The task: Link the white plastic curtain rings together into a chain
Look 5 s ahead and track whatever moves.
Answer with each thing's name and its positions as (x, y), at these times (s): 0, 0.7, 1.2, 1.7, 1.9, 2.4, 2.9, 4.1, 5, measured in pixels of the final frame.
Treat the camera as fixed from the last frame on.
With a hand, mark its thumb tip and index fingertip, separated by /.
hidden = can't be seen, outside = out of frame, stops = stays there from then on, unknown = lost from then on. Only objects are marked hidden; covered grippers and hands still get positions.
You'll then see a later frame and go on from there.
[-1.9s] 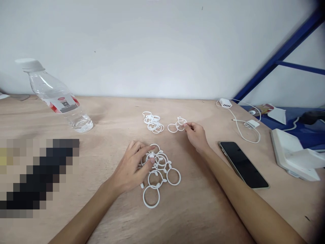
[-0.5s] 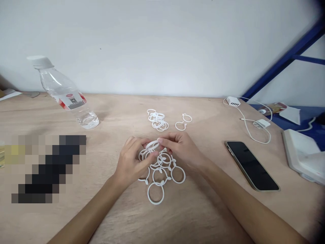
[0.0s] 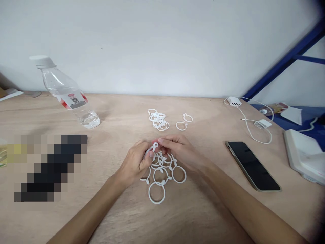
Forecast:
white plastic curtain ring: (181, 126) (181, 126) (148, 140) (151, 141) (154, 142) (153, 146) (152, 154) hidden hidden
white plastic curtain ring: (188, 119) (188, 119) (188, 119) (188, 119) (188, 119) (188, 119) (189, 119) (148, 141) (153, 149)
left hand: (155, 150)/(157, 153) (159, 155)/(162, 147) (145, 138)/(152, 147) (147, 141)/(155, 152) (151, 144)/(153, 156) (152, 147)/(148, 158) (156, 153)/(152, 159) (153, 144)/(152, 139) (152, 147)/(150, 159)
right hand: (157, 140)/(155, 151) (183, 130)/(180, 128) (157, 153)/(148, 153) (157, 153)/(148, 154) (156, 154)/(147, 154) (155, 142)/(154, 147) (187, 126)/(189, 119) (158, 143)/(153, 145) (156, 139)/(160, 154)

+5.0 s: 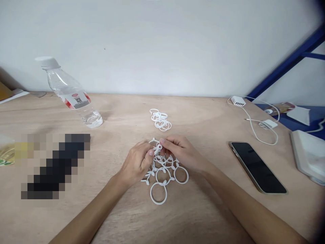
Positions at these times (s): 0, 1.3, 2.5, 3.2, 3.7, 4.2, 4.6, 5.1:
white plastic curtain ring: hidden (192, 116) (160, 150) (154, 146) (154, 149) stops
left hand: (155, 147)/(152, 159) (158, 149)/(160, 144) (162, 157)/(160, 140) (152, 145)/(154, 141) (155, 149)/(153, 155) (152, 150)/(155, 157) (156, 147)/(154, 157) (156, 151)/(155, 159)
right hand: (159, 139)/(163, 154) (189, 112)/(190, 116) (153, 150)/(157, 158) (160, 141)/(162, 151) (158, 137)/(161, 154) (155, 144)/(158, 153) (157, 139)/(160, 151) (154, 144)/(160, 154)

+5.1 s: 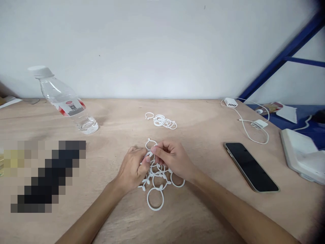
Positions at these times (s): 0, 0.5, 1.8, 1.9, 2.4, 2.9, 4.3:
white plastic curtain ring: hidden (173, 125) (150, 156) (151, 155) (152, 160) hidden hidden
white plastic curtain ring: hidden hidden (174, 127) (174, 127) (175, 128) (149, 144) (149, 156)
left hand: (151, 155)/(151, 164) (156, 158)/(155, 145) (153, 159)/(151, 163) (153, 158)/(151, 161) (155, 161)/(157, 152) (145, 147)/(152, 149) (153, 159)/(144, 166)
right hand: (149, 149)/(155, 158) (174, 125)/(173, 123) (150, 152)/(154, 157) (154, 145)/(158, 152) (176, 131)/(173, 131) (157, 144)/(156, 149) (152, 148)/(150, 157)

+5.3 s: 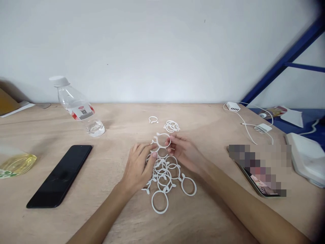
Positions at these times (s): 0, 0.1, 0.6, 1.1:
white plastic curtain ring: (164, 140) (156, 146) (156, 154) (157, 157)
left hand: (155, 153)/(159, 149) (151, 151)/(157, 153) (157, 155)/(155, 159) (158, 159)/(156, 167)
right hand: (169, 136)/(169, 142) (163, 142)/(163, 148) (156, 147)/(157, 152) (157, 147)/(157, 156)

